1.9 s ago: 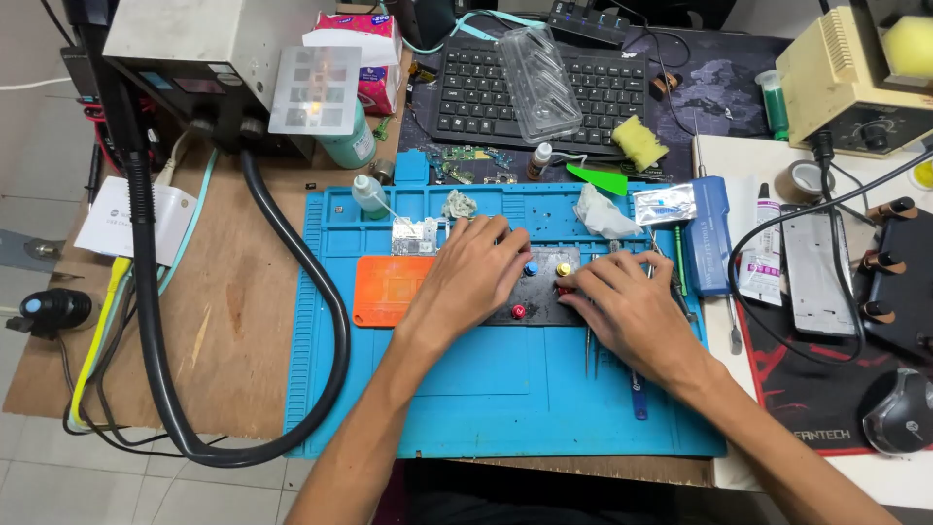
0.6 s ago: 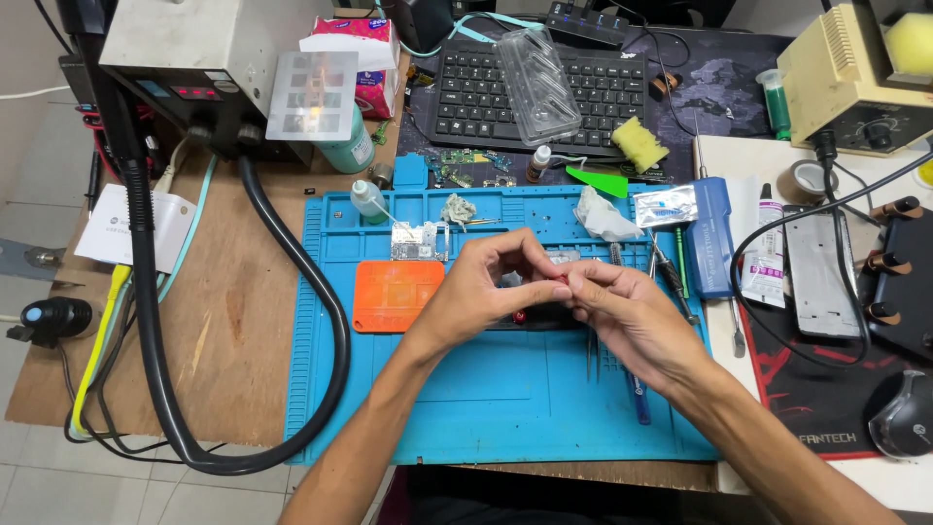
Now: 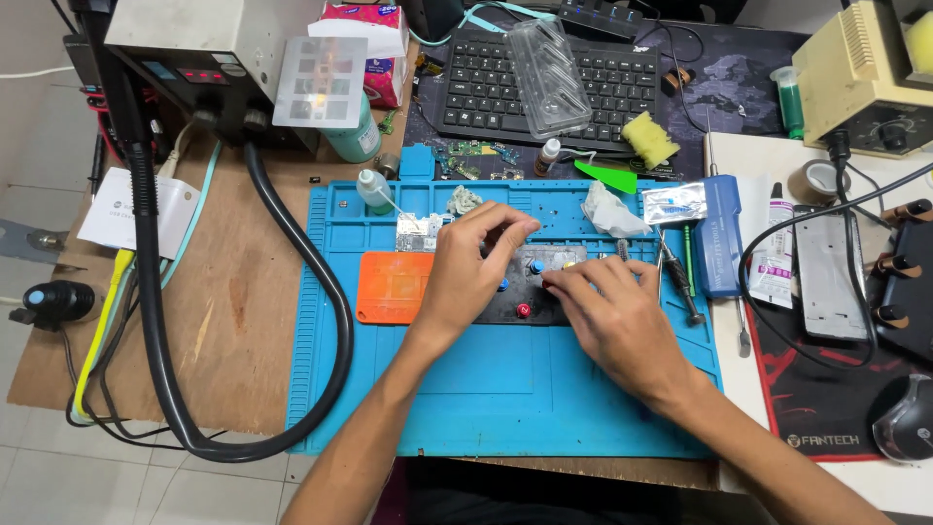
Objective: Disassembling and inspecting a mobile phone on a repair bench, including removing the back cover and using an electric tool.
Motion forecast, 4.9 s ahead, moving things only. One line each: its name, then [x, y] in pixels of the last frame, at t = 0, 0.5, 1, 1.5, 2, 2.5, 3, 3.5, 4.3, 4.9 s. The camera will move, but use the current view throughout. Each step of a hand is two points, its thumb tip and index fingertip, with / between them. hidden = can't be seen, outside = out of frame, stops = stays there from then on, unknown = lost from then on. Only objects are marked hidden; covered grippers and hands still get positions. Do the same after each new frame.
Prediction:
black holder plate with coloured pegs: [531, 287] [531, 287] [531, 287] [531, 287] [531, 287] [531, 287] [536, 287] [524, 287] [419, 336] [311, 345]
red magnetic peg: [560, 283] [548, 288] [548, 288] [548, 288] [548, 288] [546, 286] [546, 286] [544, 285] [487, 295] [422, 299]
left hand: [535, 222]/[539, 236] [539, 261]/[543, 253] [536, 270]/[540, 264] [535, 264]/[537, 259] [534, 265]/[536, 261] [532, 264]/[536, 259] [505, 288]/[499, 273] [498, 287]/[506, 270] [436, 290]/[437, 285] [377, 295]/[379, 284]
right hand: [558, 289]/[548, 277] [584, 275]/[578, 255] [580, 274]/[577, 268] [580, 265]/[578, 261] [586, 267]/[580, 259] [561, 292]/[562, 281] [555, 287]/[563, 284] [556, 283]/[565, 283] [498, 292]/[510, 289] [433, 294]/[443, 291]

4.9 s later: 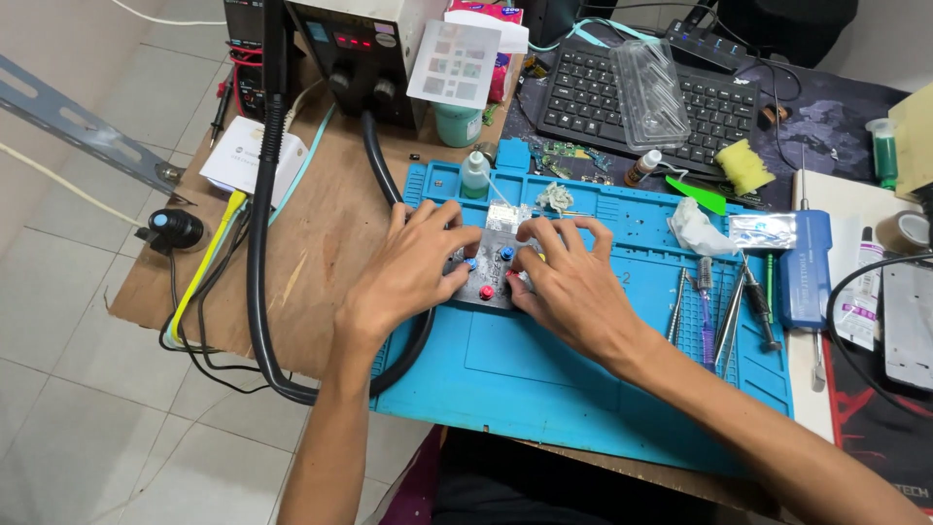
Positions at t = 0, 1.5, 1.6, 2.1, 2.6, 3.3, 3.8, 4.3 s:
black holder plate with coloured pegs: [493, 273] [526, 295] [527, 295] [531, 299] [570, 281] [521, 222] [379, 43] outside
orange silicone pad: hidden [475, 268] [471, 271] [483, 268] hidden hidden [315, 76] [304, 19]
red magnetic peg: [512, 277] [540, 303] [541, 303] [550, 307] [595, 298] [547, 235] [414, 55] outside
left hand: [465, 268]/[470, 257] [479, 306]/[493, 246] [462, 326]/[483, 242] [458, 309]/[490, 230] [540, 324]/[521, 201] [488, 255]/[490, 224] [357, 89]/[360, 73] [326, 28]/[317, 39]
right hand: [517, 276]/[528, 275] [529, 349]/[536, 265] [533, 348]/[530, 263] [547, 351]/[543, 280] [576, 345]/[607, 280] [532, 278]/[556, 214] [388, 116]/[393, 16] [355, 36]/outside

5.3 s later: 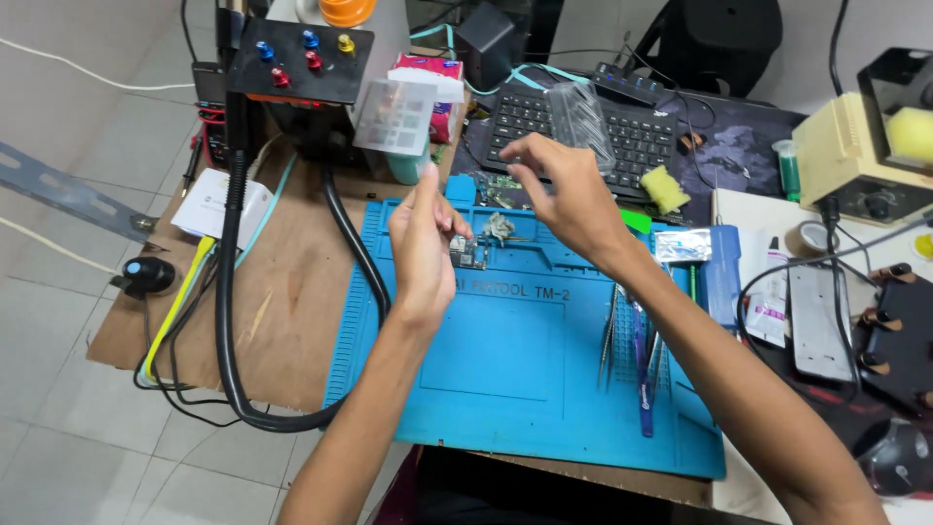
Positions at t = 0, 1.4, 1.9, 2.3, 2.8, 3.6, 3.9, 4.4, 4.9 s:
left hand: [429, 168]/[438, 220] [571, 237]/[573, 235] [589, 244]/[582, 249] [589, 241]/[600, 241] [634, 235]/[672, 252] [648, 271]/[620, 308] [637, 275]/[648, 276] [636, 257]/[609, 303] [646, 282]/[649, 290]
right hand: [510, 166]/[500, 161] [630, 259]/[630, 251] [622, 266]/[621, 256] [629, 261]/[626, 253] [613, 298]/[631, 233] [639, 261]/[653, 271] [660, 249]/[653, 231] [646, 258]/[659, 292] [642, 263]/[654, 285]

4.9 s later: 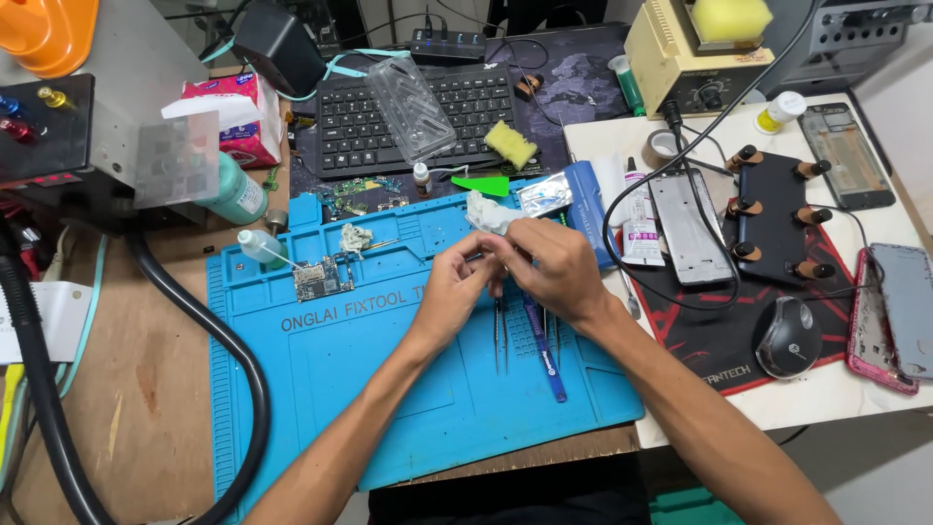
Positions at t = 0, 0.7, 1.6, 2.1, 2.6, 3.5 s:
grey phone back cover: [904, 309] [904, 309] [915, 316] [892, 313] [912, 318] [864, 288]
red phone body: [872, 324] [872, 324] [888, 313] [887, 309] [911, 316] [864, 288]
left hand: [507, 251]/[515, 256] [714, 288]/[707, 314] outside/[886, 309] [913, 285]/[869, 297] outside/[887, 303] [906, 284]/[866, 269]
right hand: [487, 236]/[508, 254] [800, 274]/[792, 275] [901, 340]/outside [874, 335]/outside [893, 338]/outside [848, 329]/outside

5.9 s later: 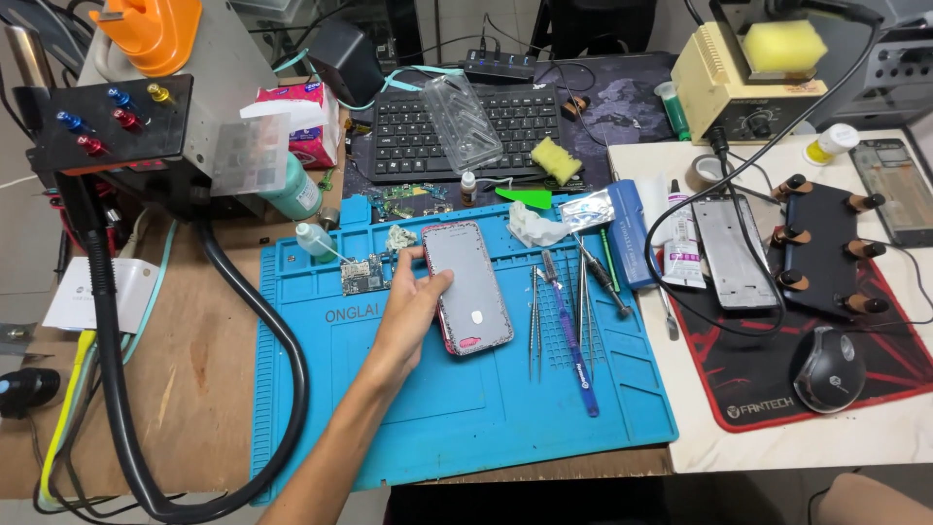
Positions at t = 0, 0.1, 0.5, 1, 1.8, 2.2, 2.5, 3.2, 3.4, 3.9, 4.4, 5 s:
grey phone back cover: [468, 286] [469, 289] [471, 281] [460, 284] [505, 262] [510, 264] [513, 264] [508, 271] [501, 241] [458, 238] [447, 206] [448, 224]
red phone body: [465, 290] [464, 295] [459, 295] [446, 299] stops
left hand: [447, 276]/[439, 253] [447, 277]/[439, 253] [453, 268]/[442, 247] [434, 273]/[420, 244] [492, 242]/[491, 200] [486, 249]/[492, 198] [479, 263]/[486, 205] [496, 257]/[498, 217] [488, 255]/[475, 220] [494, 236]/[483, 236] [483, 207]/[477, 222] [487, 228]/[480, 224]

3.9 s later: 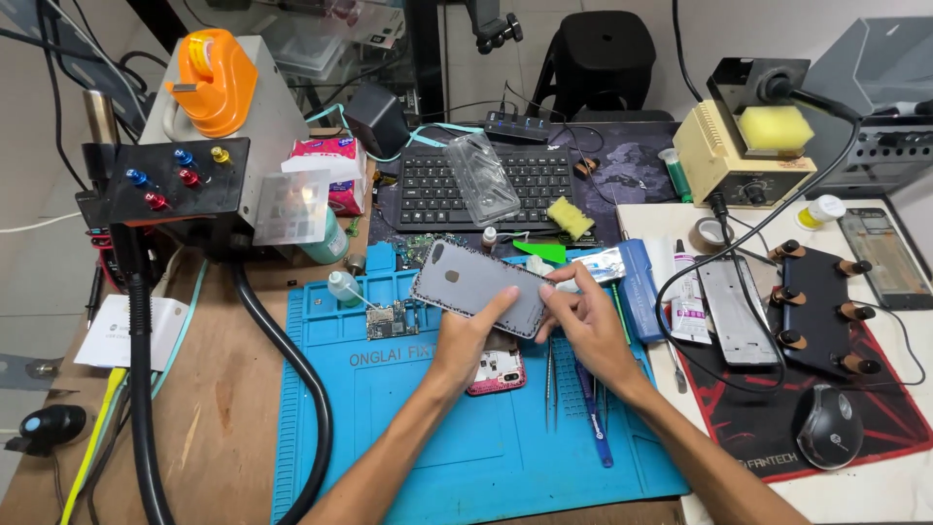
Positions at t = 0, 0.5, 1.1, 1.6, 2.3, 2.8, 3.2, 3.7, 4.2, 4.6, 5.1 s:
grey phone back cover: [483, 289] [472, 258] [474, 275] [483, 280] [474, 276] [480, 280] [475, 275] [492, 284] [479, 278] [485, 286] [476, 279]
left hand: [518, 289]/[505, 287] [507, 261]/[499, 273] [510, 281]/[502, 275] [518, 285]/[515, 281] [510, 283]/[507, 277] [524, 287]/[514, 275] [510, 284]/[504, 274] [532, 300]/[523, 282] [526, 288]/[512, 280] [528, 293]/[513, 278] [513, 286]/[502, 276]
right hand: [544, 293]/[542, 281] [534, 283]/[526, 274] [531, 290]/[523, 294] [541, 289]/[537, 304] [538, 287]/[530, 295] [538, 287]/[532, 303] [533, 288]/[523, 290] [536, 286]/[539, 311] [532, 297]/[520, 294] [538, 296]/[535, 311] [533, 295]/[521, 296]

